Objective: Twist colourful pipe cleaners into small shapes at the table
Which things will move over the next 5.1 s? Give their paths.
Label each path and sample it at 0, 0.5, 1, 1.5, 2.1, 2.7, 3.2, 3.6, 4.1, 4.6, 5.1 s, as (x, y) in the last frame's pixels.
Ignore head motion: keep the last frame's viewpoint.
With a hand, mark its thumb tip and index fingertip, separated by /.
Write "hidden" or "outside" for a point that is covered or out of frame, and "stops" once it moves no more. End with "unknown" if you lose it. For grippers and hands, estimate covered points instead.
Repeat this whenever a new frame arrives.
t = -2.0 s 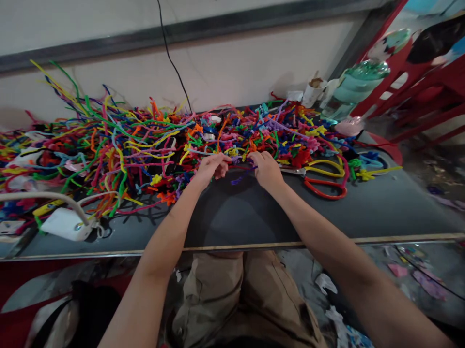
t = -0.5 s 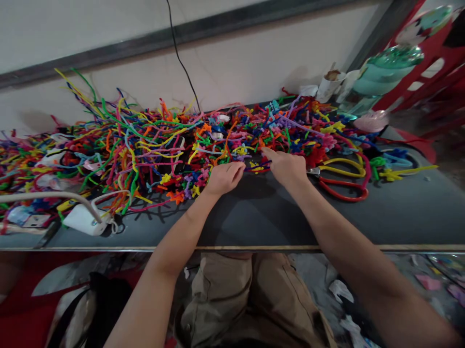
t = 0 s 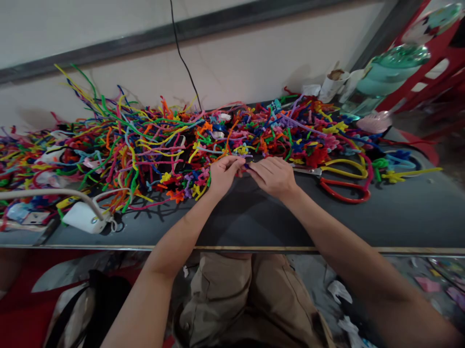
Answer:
left hand: (244, 158)/(244, 162) (247, 161)/(245, 163) (247, 161)/(241, 164) (248, 162)/(243, 166) (251, 163)/(245, 168) (250, 164)/(245, 167) (249, 166)/(248, 169) (247, 159)/(242, 165) (248, 166)/(248, 169) (245, 165)/(243, 167) (245, 159)/(245, 163)
right hand: (248, 169)/(244, 166) (253, 167)/(248, 166) (247, 169)/(245, 173) (250, 167)/(249, 175) (250, 168)/(253, 178) (251, 172)/(248, 175) (251, 171)/(249, 175) (248, 162)/(244, 167) (252, 165)/(249, 165) (258, 159)/(254, 159) (250, 165)/(247, 164)

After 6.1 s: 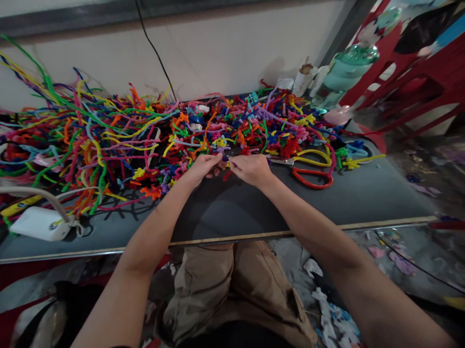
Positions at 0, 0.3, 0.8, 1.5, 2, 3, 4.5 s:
left hand: (226, 155)/(223, 167) (225, 160)/(225, 160) (223, 157)/(224, 158) (221, 161)/(224, 161) (226, 161)/(227, 161) (227, 159)/(226, 163) (231, 164)/(231, 168)
right hand: (231, 163)/(230, 168) (230, 162)/(228, 166) (229, 161)/(230, 166) (225, 159)/(228, 165) (231, 165)/(228, 168) (231, 163)/(226, 164) (233, 154)/(229, 152)

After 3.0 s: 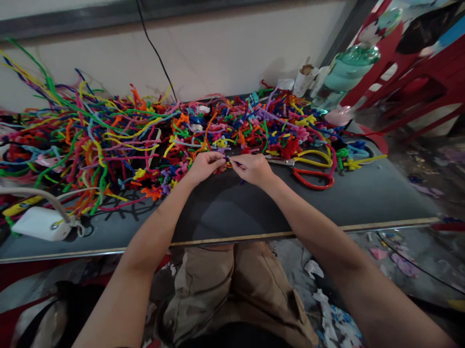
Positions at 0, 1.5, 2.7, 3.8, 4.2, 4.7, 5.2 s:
left hand: (228, 160)/(226, 164) (231, 164)/(232, 168) (229, 159)/(229, 154) (221, 153)/(221, 155) (224, 157)/(226, 155) (226, 162)/(230, 156) (220, 165)/(229, 162)
right hand: (232, 163)/(227, 165) (233, 154)/(229, 153) (230, 162)/(226, 164) (229, 157)/(224, 154) (226, 158)/(223, 159) (226, 157)/(227, 159) (228, 170)/(231, 171)

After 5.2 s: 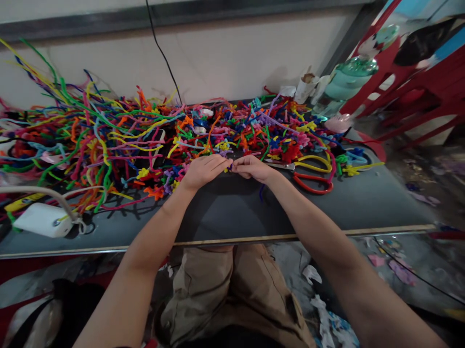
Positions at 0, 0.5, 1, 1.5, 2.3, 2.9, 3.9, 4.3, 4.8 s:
purple pipe cleaner: (232, 165) (233, 165) (230, 168) (235, 165) (235, 167) (231, 167) (233, 158) (230, 156) (230, 155)
left hand: (222, 167)/(231, 164) (222, 167)/(232, 164) (225, 169)/(227, 171) (227, 167)/(232, 163) (230, 171)/(232, 168) (225, 165)/(220, 175) (232, 159)/(226, 168) (233, 161)/(230, 164) (229, 159)/(228, 162)
right hand: (231, 172)/(233, 173) (231, 171)/(231, 172) (231, 172)/(229, 174) (233, 168)/(233, 171) (233, 169)/(234, 173) (230, 170)/(229, 171) (243, 150)/(242, 152) (233, 156)/(230, 160) (231, 159)/(229, 161)

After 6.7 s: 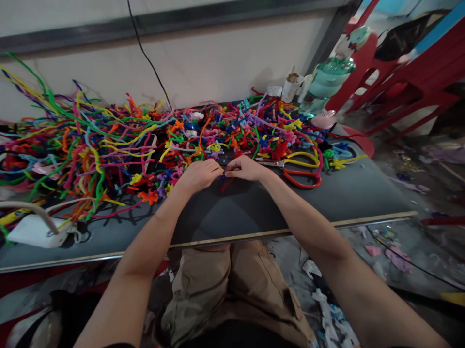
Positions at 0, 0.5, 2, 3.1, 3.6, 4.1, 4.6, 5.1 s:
purple pipe cleaner: (224, 174) (223, 164) (226, 168) (221, 162) (223, 162) (220, 156) (215, 156) (225, 165)
left hand: (217, 172)/(218, 174) (219, 164)/(218, 168) (220, 171)/(225, 166) (221, 161)/(217, 168) (222, 163)/(223, 161) (217, 159)/(218, 161) (213, 154)/(212, 159) (226, 167)/(222, 172)
right hand: (223, 176)/(224, 178) (226, 165)/(223, 167) (226, 170)/(227, 173) (223, 165)/(225, 169) (224, 164)/(224, 166) (226, 161)/(221, 159) (232, 154)/(230, 154) (237, 153)/(234, 152)

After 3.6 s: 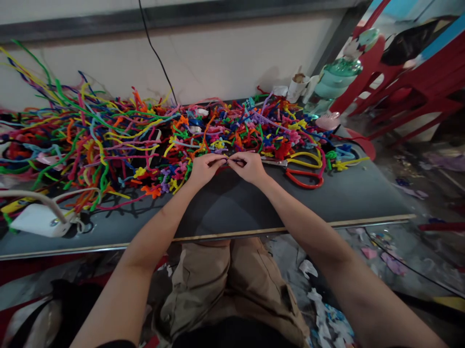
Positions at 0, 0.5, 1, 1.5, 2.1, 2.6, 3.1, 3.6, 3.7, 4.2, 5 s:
purple pipe cleaner: (227, 159) (223, 153) (219, 153) (229, 162) (225, 155) (226, 159) (227, 164) stops
left hand: (225, 160)/(227, 158) (220, 156)/(221, 158) (217, 150)/(216, 156) (230, 163)/(225, 169) (229, 160)/(226, 163) (224, 161)/(227, 151) (218, 164)/(225, 164) (226, 165)/(224, 167) (225, 169)/(224, 170) (227, 170)/(225, 170) (221, 166)/(224, 164)
right hand: (228, 161)/(227, 163) (229, 158)/(225, 157) (235, 152)/(234, 152) (241, 151)/(238, 150) (229, 157)/(225, 161) (227, 159)/(230, 165) (225, 163)/(228, 169) stops

